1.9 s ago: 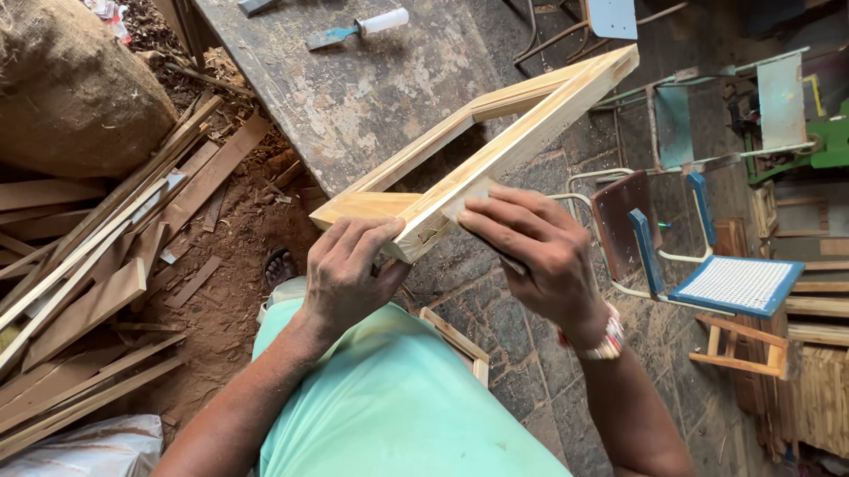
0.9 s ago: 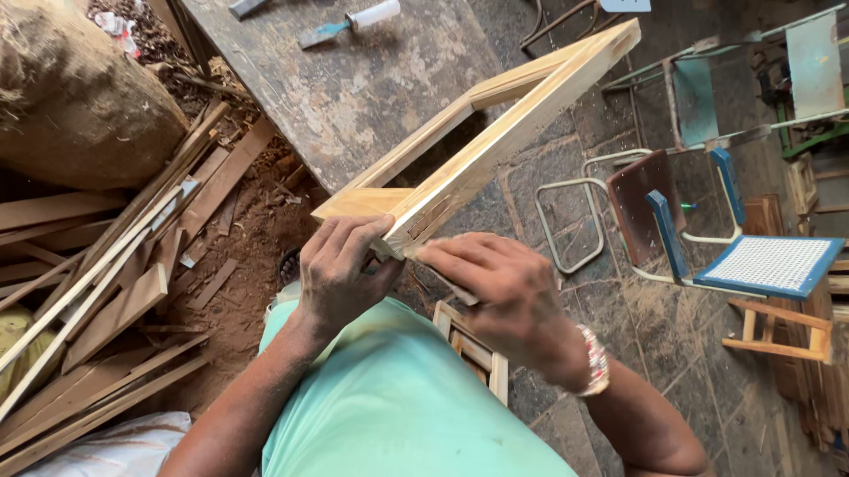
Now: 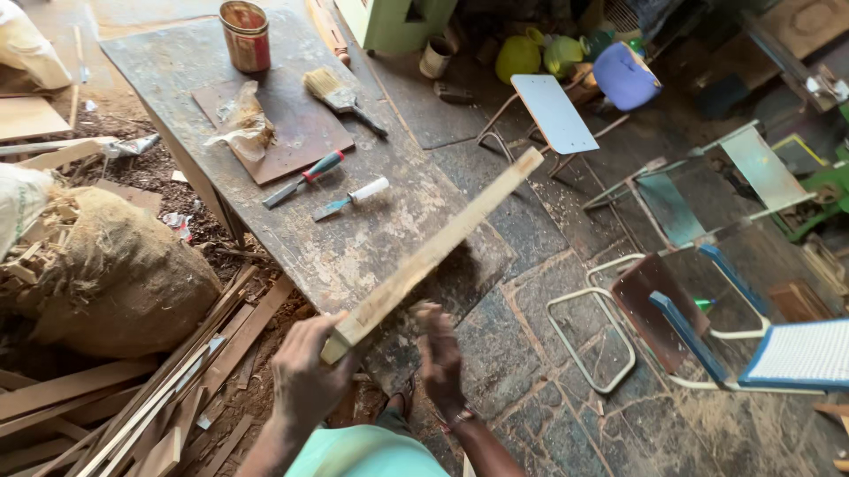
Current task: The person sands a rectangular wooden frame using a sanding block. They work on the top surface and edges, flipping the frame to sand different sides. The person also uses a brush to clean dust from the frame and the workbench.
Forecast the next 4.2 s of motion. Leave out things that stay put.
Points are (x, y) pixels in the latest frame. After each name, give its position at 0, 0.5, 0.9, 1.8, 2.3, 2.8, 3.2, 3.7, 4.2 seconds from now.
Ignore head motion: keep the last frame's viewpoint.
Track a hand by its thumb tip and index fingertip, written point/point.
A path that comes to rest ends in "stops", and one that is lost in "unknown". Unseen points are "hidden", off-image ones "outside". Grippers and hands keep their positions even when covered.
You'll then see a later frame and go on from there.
flat dark sanding block / scraper: (427, 315) (452, 262) (499, 276) (424, 365) (441, 334) (400, 342) (413, 349) (411, 370) (386, 378)
left hand: (355, 336)/(341, 312) (355, 341)/(336, 317) (368, 359)/(350, 334) (388, 364)/(368, 339) (382, 358)/(360, 334) (383, 364)/(362, 337) (384, 366)/(364, 338) (382, 364)/(360, 336) (378, 360)/(358, 334)
right hand: (431, 331)/(427, 304) (439, 300)/(426, 282) (519, 295)/(509, 272) (439, 367)/(405, 346) (468, 350)/(436, 333) (425, 366)/(393, 349) (425, 363)/(393, 345) (424, 373)/(395, 361) (421, 373)/(381, 347)

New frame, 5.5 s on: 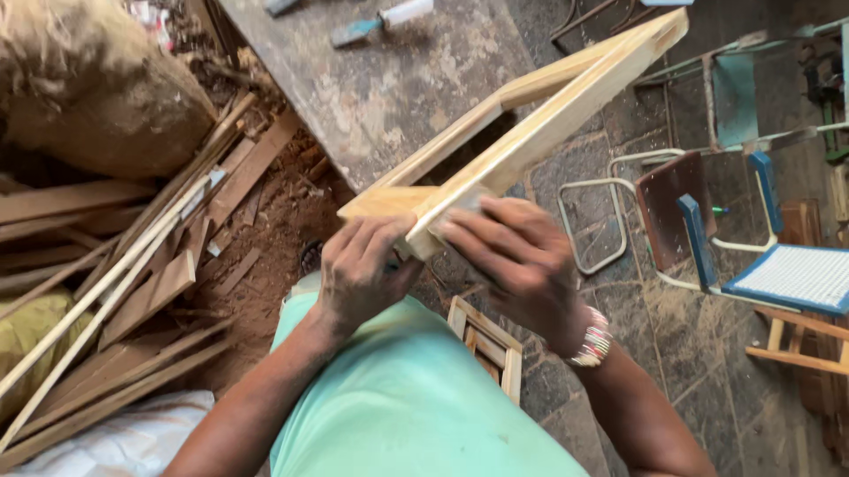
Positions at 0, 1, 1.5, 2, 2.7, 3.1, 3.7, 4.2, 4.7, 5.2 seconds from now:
rectangular wooden frame: (511, 133) (514, 142) (520, 162) (536, 128) (524, 128) (520, 128) (517, 124) (523, 122) (515, 132) (515, 111)
flat dark sanding block / scraper: (464, 223) (446, 207) (507, 182) (548, 200) (533, 179) (477, 193) (511, 173) (462, 235) (485, 219) (529, 245)
left hand: (423, 246)/(407, 217) (431, 265)/(405, 246) (426, 264)/(404, 246) (406, 241)/(387, 222) (410, 234)/(390, 212) (408, 234)/(390, 207) (411, 229)/(389, 205) (410, 232)/(388, 208) (419, 236)/(395, 212) (403, 212)/(376, 188)
right hand: (470, 253)/(453, 231) (479, 189)/(434, 211) (513, 181)/(492, 207) (550, 212)/(537, 191) (536, 200)/(513, 200) (497, 207)/(463, 220) (523, 181)/(501, 188) (468, 252)/(452, 219) (494, 231)/(470, 198) (525, 250)/(504, 218)

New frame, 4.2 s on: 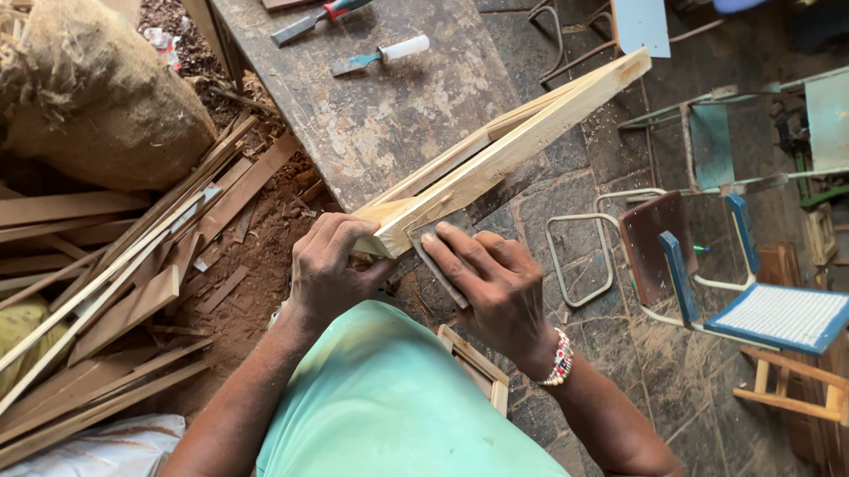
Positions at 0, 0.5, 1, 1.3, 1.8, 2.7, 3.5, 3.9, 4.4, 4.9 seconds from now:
rectangular wooden frame: (499, 152) (491, 161) (492, 143) (482, 127) (495, 132) (517, 145) (449, 161) (429, 169) stops
flat dark sanding block / scraper: (442, 256) (464, 241) (505, 268) (534, 256) (550, 244) (541, 202) (581, 204) (568, 220) (509, 216) (499, 210)
left hand: (393, 252)/(373, 228) (402, 256)/(379, 232) (387, 232)/(363, 208) (357, 207)/(338, 184) (390, 207)/(353, 156) (469, 183)/(472, 154) (445, 229)/(448, 195) (457, 249)/(446, 209) (510, 234)/(496, 227) (495, 226)/(490, 220)
right hand: (447, 272)/(432, 240) (472, 253)/(450, 221) (502, 273)/(482, 241) (533, 264)/(527, 237) (551, 249)/(549, 232) (544, 204)/(541, 196) (587, 207)/(589, 201) (576, 220)/(575, 211) (520, 218)/(518, 209) (515, 208)/(511, 188)

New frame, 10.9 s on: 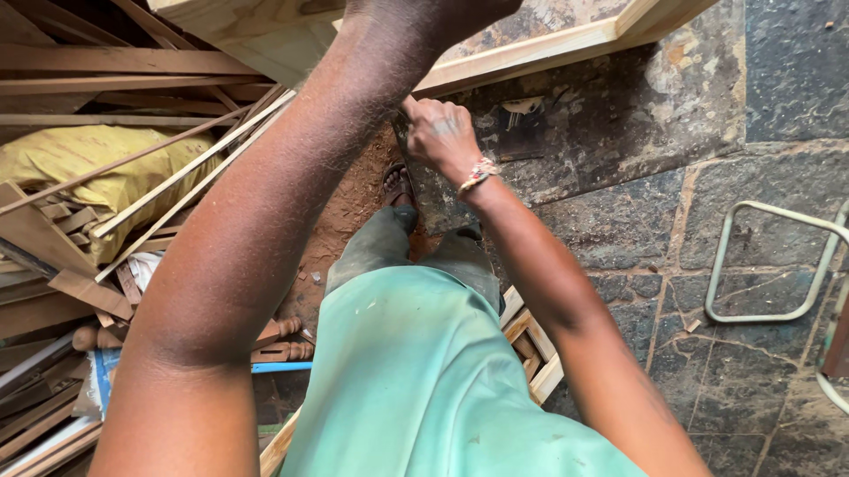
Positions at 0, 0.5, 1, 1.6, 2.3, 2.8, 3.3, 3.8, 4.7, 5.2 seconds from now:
rectangular wooden frame: hidden hidden hidden outside outside outside (569, 51) (519, 28) (537, 40) (531, 9)
flat dark sanding block / scraper: (521, 129) (521, 129) (521, 129) (521, 129) (521, 129) (521, 129) (521, 129) (521, 129) (544, 105) (661, 212)
right hand: (417, 112)/(413, 110) (401, 102)/(414, 115) (399, 115)/(408, 113) (394, 130)/(393, 122) (361, 170)/(350, 114) (468, 181)/(488, 129) (648, 193)/(676, 145) (566, 155)/(583, 103) (548, 143)/(602, 82) (684, 228)/(721, 210)

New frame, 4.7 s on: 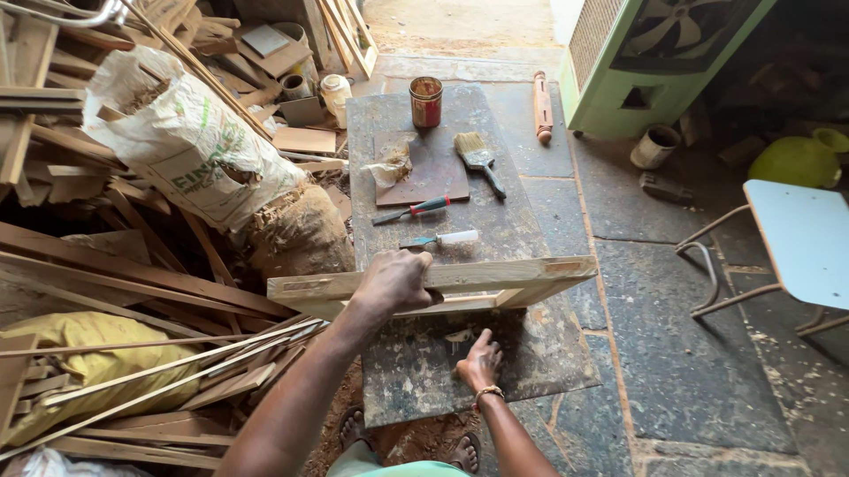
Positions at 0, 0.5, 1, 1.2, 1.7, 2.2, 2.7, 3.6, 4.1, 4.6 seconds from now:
rectangular wooden frame: (435, 289) (433, 277) (441, 327) (436, 330) (428, 329) stops
flat dark sanding block / scraper: (463, 348) (565, 449) (622, 465) (611, 444) (476, 393) (431, 376) (435, 373) (566, 397) (545, 392) (548, 387)
left hand: (433, 298)/(415, 284) (426, 284)/(419, 275) (452, 384)/(455, 356) (461, 411)/(459, 368) (476, 399)/(475, 406) (436, 383)/(434, 390) (437, 380)/(436, 388) (430, 318)/(409, 308) stops
right hand: (462, 367)/(489, 331) (572, 451)/(599, 441) (623, 470)/(650, 463) (619, 452)/(646, 441) (509, 396)/(533, 372) (529, 418)/(532, 370) (503, 410)/(502, 398) (557, 378)/(563, 368) (537, 394)/(520, 370) (542, 394)/(521, 368)

